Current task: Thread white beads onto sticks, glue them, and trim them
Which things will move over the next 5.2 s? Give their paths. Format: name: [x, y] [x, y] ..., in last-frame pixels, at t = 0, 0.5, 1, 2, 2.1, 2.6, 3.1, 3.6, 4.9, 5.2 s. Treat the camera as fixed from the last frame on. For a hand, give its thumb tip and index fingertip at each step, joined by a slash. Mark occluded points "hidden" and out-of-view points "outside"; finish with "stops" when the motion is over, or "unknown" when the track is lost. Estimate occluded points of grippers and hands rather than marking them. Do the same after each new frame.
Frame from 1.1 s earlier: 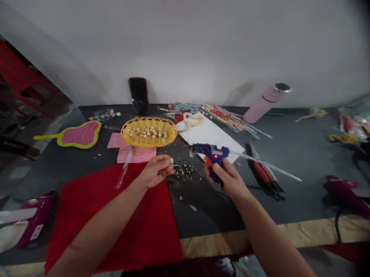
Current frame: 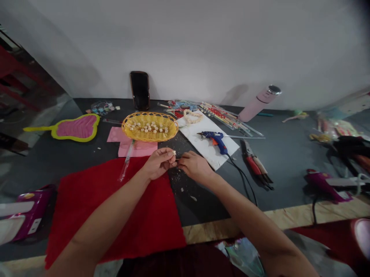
small white bead: [174, 152] [182, 161] [184, 164] [184, 164] [185, 164] [187, 165] [186, 168] stops
left hand: [173, 153]/[172, 155] [181, 161]/[180, 164] [184, 164]/[182, 165] [184, 165]/[183, 166] [184, 165]/[183, 166] [186, 167]/[185, 167] [186, 168]/[186, 170] stops
right hand: [179, 165]/[179, 166] [194, 162]/[191, 163] [191, 164]/[188, 164] [190, 168]/[190, 163] [188, 169]/[188, 162] [190, 168]/[188, 165] [189, 171]/[186, 167] stops

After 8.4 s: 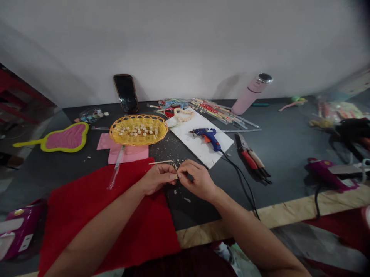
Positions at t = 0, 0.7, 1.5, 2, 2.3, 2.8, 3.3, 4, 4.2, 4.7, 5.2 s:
left hand: [178, 177]/[175, 178] [175, 175]/[175, 175] [174, 173]/[175, 172] [175, 174]/[175, 172] [175, 173]/[175, 173] [175, 175]/[175, 173] [176, 174]/[177, 172] [174, 171]/[175, 172] [175, 174]/[175, 173] [174, 173]/[174, 170] [176, 176]/[175, 174]
right hand: [181, 173]/[179, 175] [180, 175]/[176, 172] [183, 168]/[181, 171] [185, 168]/[183, 174] [184, 167]/[181, 168] [181, 172]/[175, 171] [181, 172]/[173, 169] [183, 167]/[179, 167] [180, 171]/[176, 168] [179, 174]/[175, 171] [180, 175]/[173, 174]

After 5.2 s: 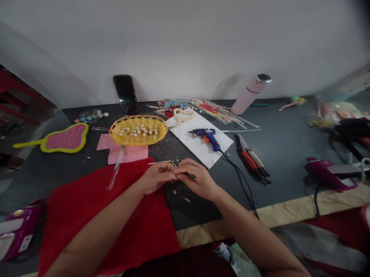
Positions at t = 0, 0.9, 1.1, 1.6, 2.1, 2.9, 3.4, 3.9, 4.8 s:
left hand: [175, 176]/[175, 174] [174, 175]/[176, 171] [175, 175]/[177, 171] [175, 175]/[178, 170] [174, 176]/[178, 160] [171, 170]/[175, 168] [171, 169]/[174, 166] [174, 171]/[173, 169] [173, 173]/[179, 164]
right hand: [179, 175]/[173, 174] [182, 171]/[175, 169] [181, 172]/[176, 172] [182, 170]/[176, 170] [178, 174]/[172, 175] [188, 163]/[186, 168] [183, 167]/[179, 166] [180, 171]/[176, 173] [186, 163]/[184, 164]

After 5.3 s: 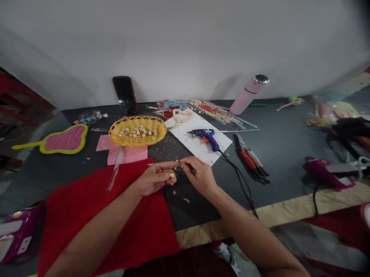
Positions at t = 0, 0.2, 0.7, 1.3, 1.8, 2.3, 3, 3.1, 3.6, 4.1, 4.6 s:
small white bead: [172, 175] [170, 173] [170, 175] [170, 176] [172, 177] [171, 177] [173, 187] [172, 182] [171, 171] [173, 171] [174, 174]
left hand: [171, 175]/[180, 164] [169, 173]/[178, 163] [168, 175]/[178, 162] [169, 176]/[179, 162] [170, 177]/[179, 163] [170, 178]/[178, 161] [171, 187]/[182, 170] [169, 182]/[179, 166] [169, 172]/[174, 156] [173, 173]/[176, 159] [173, 175]/[176, 161]
right hand: [184, 164]/[179, 163] [183, 166]/[176, 162] [186, 164]/[183, 166] [177, 168]/[175, 170] [181, 164]/[180, 168] [187, 162]/[189, 175] [177, 171]/[175, 176] [184, 164]/[182, 173] [180, 170]/[178, 164] [177, 174]/[172, 170] [178, 174]/[173, 172]

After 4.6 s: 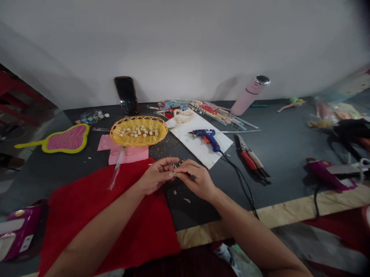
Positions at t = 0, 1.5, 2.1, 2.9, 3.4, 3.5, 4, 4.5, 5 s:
right hand: [179, 174]/[174, 172] [176, 178]/[173, 170] [177, 176]/[175, 172] [181, 173]/[176, 173] [181, 174]/[177, 175] [181, 173]/[178, 174] [180, 175]/[175, 176] [179, 174]/[177, 177] [187, 166]/[187, 174]

